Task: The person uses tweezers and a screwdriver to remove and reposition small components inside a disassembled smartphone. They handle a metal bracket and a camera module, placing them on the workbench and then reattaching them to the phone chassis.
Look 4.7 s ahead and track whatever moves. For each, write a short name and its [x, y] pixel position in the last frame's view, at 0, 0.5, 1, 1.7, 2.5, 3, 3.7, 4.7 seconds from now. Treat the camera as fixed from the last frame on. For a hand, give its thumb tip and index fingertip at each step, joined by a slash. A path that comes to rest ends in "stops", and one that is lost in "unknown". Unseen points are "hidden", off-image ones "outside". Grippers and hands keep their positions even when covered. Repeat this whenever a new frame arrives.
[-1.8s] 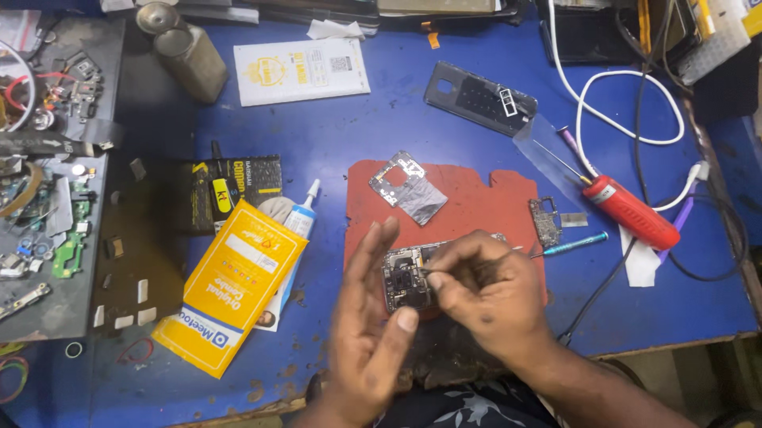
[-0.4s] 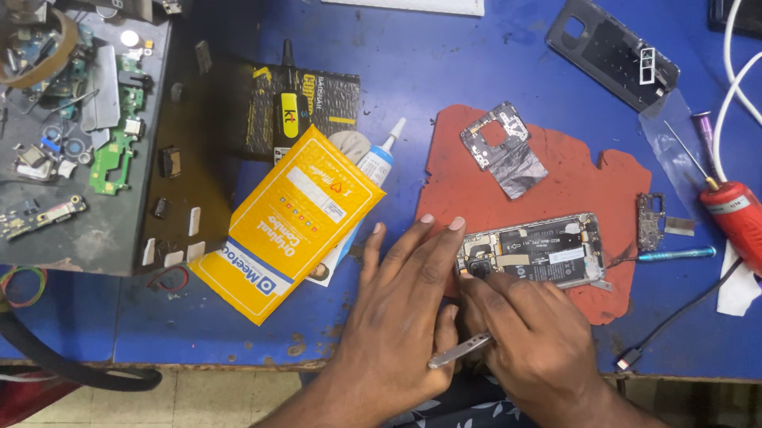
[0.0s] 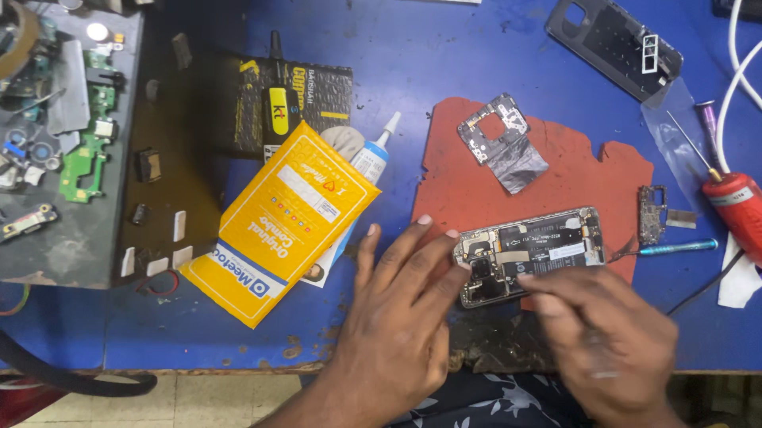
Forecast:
opened smartphone chassis: [530, 257] [537, 255] [535, 249] [533, 249] [557, 256] [587, 260] [578, 254] [597, 258]
metal tweezers: [522, 339] [598, 320] [567, 317] [562, 317] [724, 265] [750, 281] [579, 334] [601, 350]
left hand: [437, 324]/[458, 268] [443, 317]/[465, 271] [442, 308]/[463, 267] [440, 310]/[460, 266] [464, 330]/[483, 292] [531, 315]/[538, 239] [511, 303]/[527, 239] [528, 307]/[543, 231]
right hand: [554, 306]/[542, 287] [538, 314]/[541, 300] [505, 297]/[513, 287] [504, 296]/[512, 286] [699, 264]/[717, 271] [693, 279]/[687, 269] [559, 308]/[541, 266] [597, 315]/[580, 269]

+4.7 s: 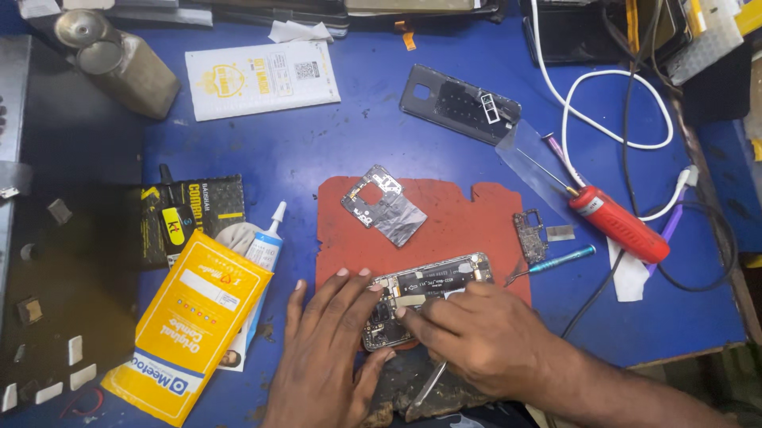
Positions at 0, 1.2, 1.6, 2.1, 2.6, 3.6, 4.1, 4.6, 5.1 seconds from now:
opened smartphone chassis: [426, 300] [419, 301] [414, 304] [417, 318] [400, 328] [401, 295] stops
metal tweezers: [431, 380] [491, 357] [475, 324] [462, 337] [485, 387] [560, 327] [507, 359] [503, 362] [495, 361]
left hand: [385, 353]/[372, 288] [378, 377]/[392, 323] [375, 357]/[378, 309] [390, 353]/[356, 278] [385, 304]/[355, 264] [419, 329]/[426, 293] [431, 343]/[431, 315] [435, 340]/[436, 310] [436, 336]/[438, 306]
right hand: [429, 350]/[406, 313] [463, 329]/[446, 304] [451, 329]/[436, 271] [445, 359]/[433, 271] [428, 391]/[462, 301] [505, 319]/[513, 310] [464, 341]/[470, 330] [465, 344]/[464, 332] [464, 346]/[461, 333]

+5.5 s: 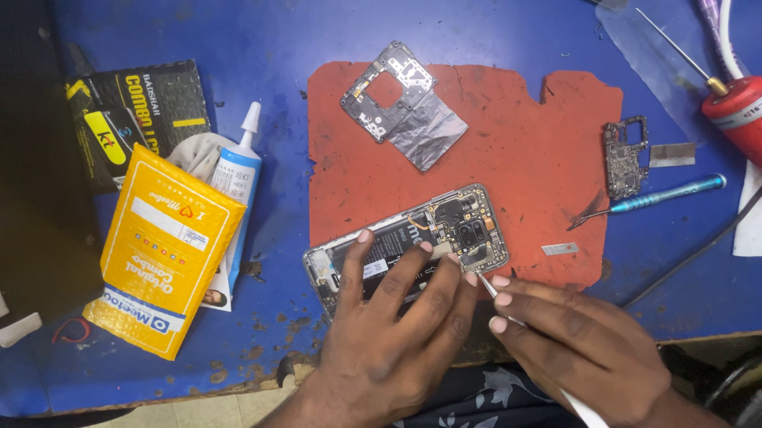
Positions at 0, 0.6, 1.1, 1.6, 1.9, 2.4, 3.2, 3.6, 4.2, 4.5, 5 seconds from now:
metal tweezers: [548, 366] [550, 367] [549, 366] [545, 365] [548, 363] [590, 291] [544, 365] stops
right hand: [499, 327]/[500, 314] [497, 326]/[500, 315] [498, 323]/[501, 311] [497, 330]/[497, 315] [496, 317]/[499, 307] [530, 299]/[531, 295] [500, 333]/[502, 318] [504, 333]/[503, 317] [506, 334]/[501, 314] [506, 340]/[499, 323] [508, 335]/[499, 314]

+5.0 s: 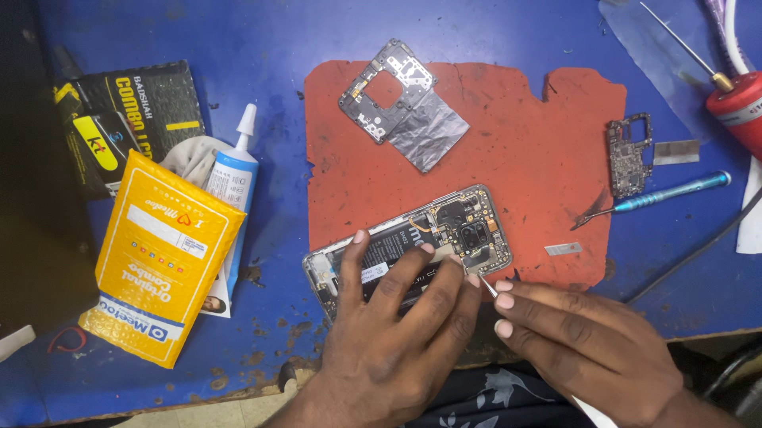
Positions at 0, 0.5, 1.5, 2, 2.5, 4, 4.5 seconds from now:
metal tweezers: [554, 369] [570, 362] [577, 347] [576, 346] [576, 346] [559, 355] [562, 352]
right hand: [514, 341]/[504, 320] [512, 326]/[509, 308] [512, 315]/[519, 306] [516, 318]/[519, 305] [515, 317]/[516, 306] [505, 320]/[504, 306] [505, 319]/[504, 302]

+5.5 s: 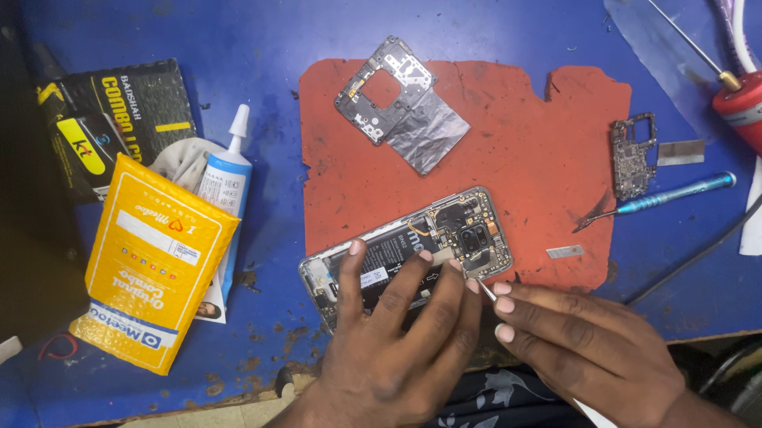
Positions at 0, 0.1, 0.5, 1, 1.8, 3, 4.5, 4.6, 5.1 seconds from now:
metal tweezers: [555, 371] [555, 371] [563, 368] [574, 359] [532, 367] [581, 377] [607, 368] [612, 356] [597, 351]
right hand: [510, 343]/[504, 325] [513, 345]/[503, 325] [506, 329]/[510, 318] [514, 323]/[522, 311] [509, 344]/[512, 332] [527, 323]/[538, 317] [527, 319]/[552, 316] [532, 319]/[561, 315] [517, 316]/[547, 315]

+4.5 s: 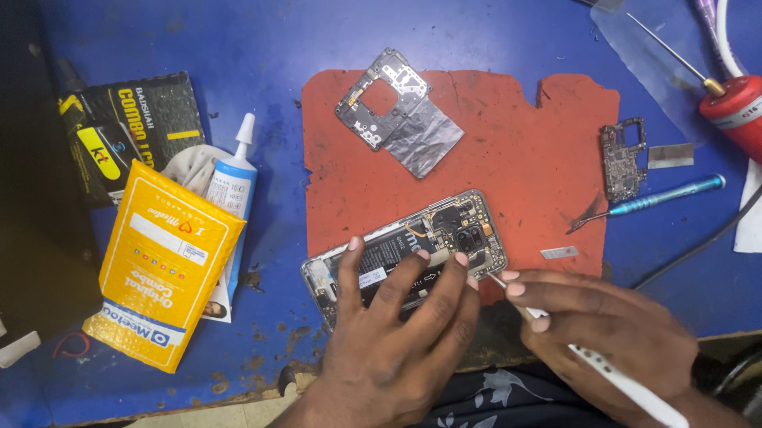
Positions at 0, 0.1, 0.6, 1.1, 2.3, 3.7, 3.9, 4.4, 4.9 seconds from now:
metal tweezers: [593, 359] [598, 349] [584, 344] [581, 346] [581, 340] [592, 334] [591, 331] [587, 327] [615, 318]
right hand: [518, 314]/[540, 310] [523, 315]/[549, 310] [509, 312]/[537, 310] [505, 310]/[539, 310] [508, 320]/[526, 312] [509, 303]/[539, 296] [511, 305]/[539, 293] [514, 311]/[533, 297] [537, 303]/[562, 284]

